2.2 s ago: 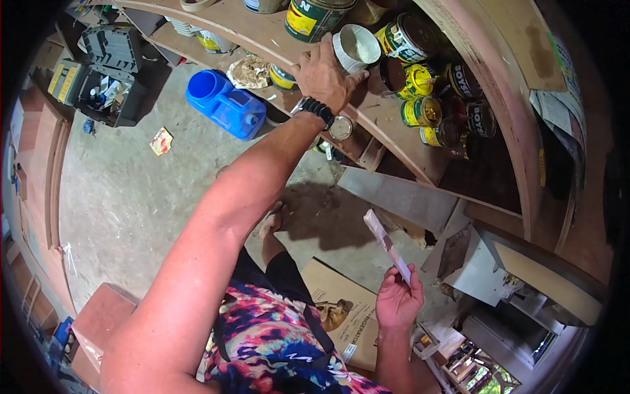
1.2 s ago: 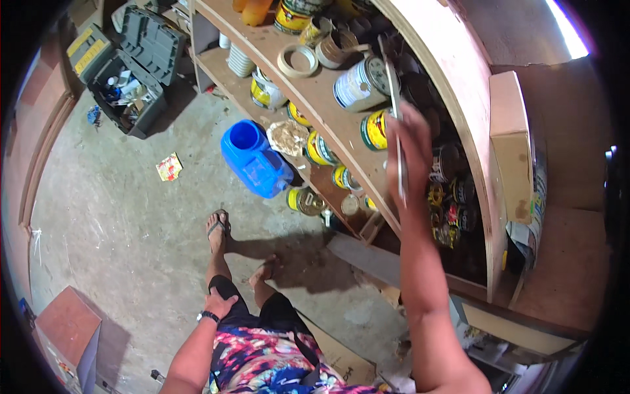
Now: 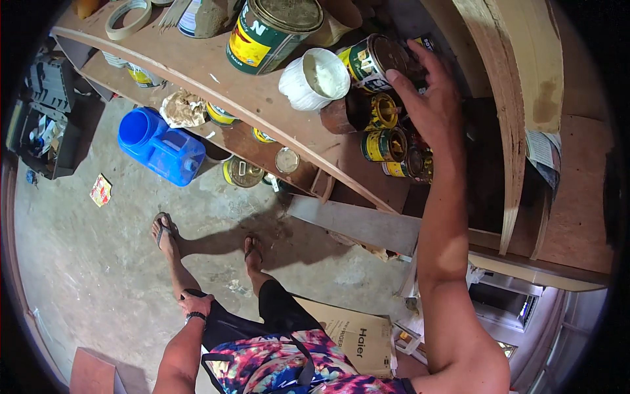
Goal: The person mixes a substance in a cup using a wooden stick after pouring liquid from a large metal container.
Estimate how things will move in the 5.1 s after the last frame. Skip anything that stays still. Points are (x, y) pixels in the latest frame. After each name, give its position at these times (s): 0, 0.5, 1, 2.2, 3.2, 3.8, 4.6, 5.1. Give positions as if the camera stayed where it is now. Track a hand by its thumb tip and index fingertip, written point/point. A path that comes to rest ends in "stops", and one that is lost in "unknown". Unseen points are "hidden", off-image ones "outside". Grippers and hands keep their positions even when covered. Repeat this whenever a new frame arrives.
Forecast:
tan mixing cup with orange residue: (335, 20) (335, 20) (335, 20) (335, 20) (348, 18) (353, 17) (303, 148) (125, 315)
short wooden mixing stick: hidden hidden hidden hidden hidden hidden (347, 186) (88, 307)
left hand: (211, 301)/(180, 292) (202, 294)/(175, 288) (201, 293)/(175, 291) (203, 294)/(178, 290) (204, 292)/(179, 288) (202, 291)/(178, 287) (217, 286)/(185, 267) (164, 366)/(73, 259)
right hand: (387, 76)/(410, 45) (296, 103)/(326, 41) (306, 88)/(339, 28) (367, 29)/(388, 13) (376, 11)/(378, 7) (385, 9)/(388, 4) (360, 131)/(360, 122) unknown

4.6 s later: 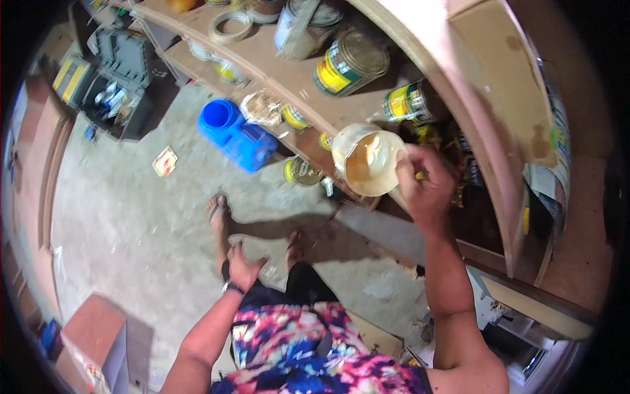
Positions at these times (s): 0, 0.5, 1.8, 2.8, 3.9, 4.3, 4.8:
tan mixing cup with orange residue: (368, 160) (222, 238) (82, 206) (41, 215) hidden hidden hidden
short wooden mixing stick: (392, 191) (179, 232) (77, 195) (36, 212) hidden hidden hidden
left hand: (263, 262)/(239, 240) (232, 287)/(181, 195) (78, 265)/(43, 195) (34, 237)/(18, 223) unknown
right hand: (407, 155)/(407, 149) (164, 261)/(141, 235) (85, 187)/(89, 183) (40, 208)/(37, 194) unknown

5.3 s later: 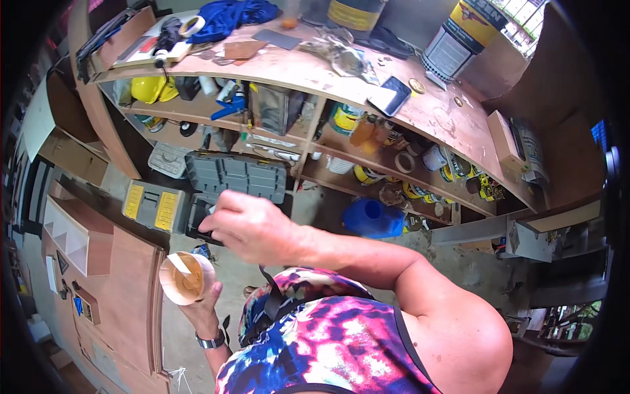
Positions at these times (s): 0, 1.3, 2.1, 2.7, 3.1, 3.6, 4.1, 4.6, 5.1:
tan mixing cup with orange residue: (187, 278) (335, 292) (345, 310) (350, 307) (375, 307) (390, 298) (392, 304) (398, 310) (391, 319)
short wooden mixing stick: (180, 266) (331, 285) (341, 305) (347, 302) (372, 302) (388, 290) (389, 296) (390, 303) (391, 309)
large green and yellow metal can with handle: (401, 226) (401, 226) (398, 221) (396, 243) (402, 263) (394, 240) (394, 240) (404, 241) (411, 261)
left hand: (219, 286)/(176, 265) (355, 297)/(335, 289) (362, 311)/(345, 310) (367, 311)/(351, 306) (387, 320)/(363, 301) (401, 315)/(376, 291) (408, 320)/(383, 290) (413, 327)/(391, 295) (398, 331)/(380, 308)
right hand: (221, 236)/(211, 230) (415, 222)/(414, 223) (400, 219)/(404, 215) (397, 244)/(401, 239) (411, 273)/(421, 269) (407, 290)/(416, 292) (410, 304)/(416, 309) (418, 308)/(423, 315) (417, 294)/(433, 295)

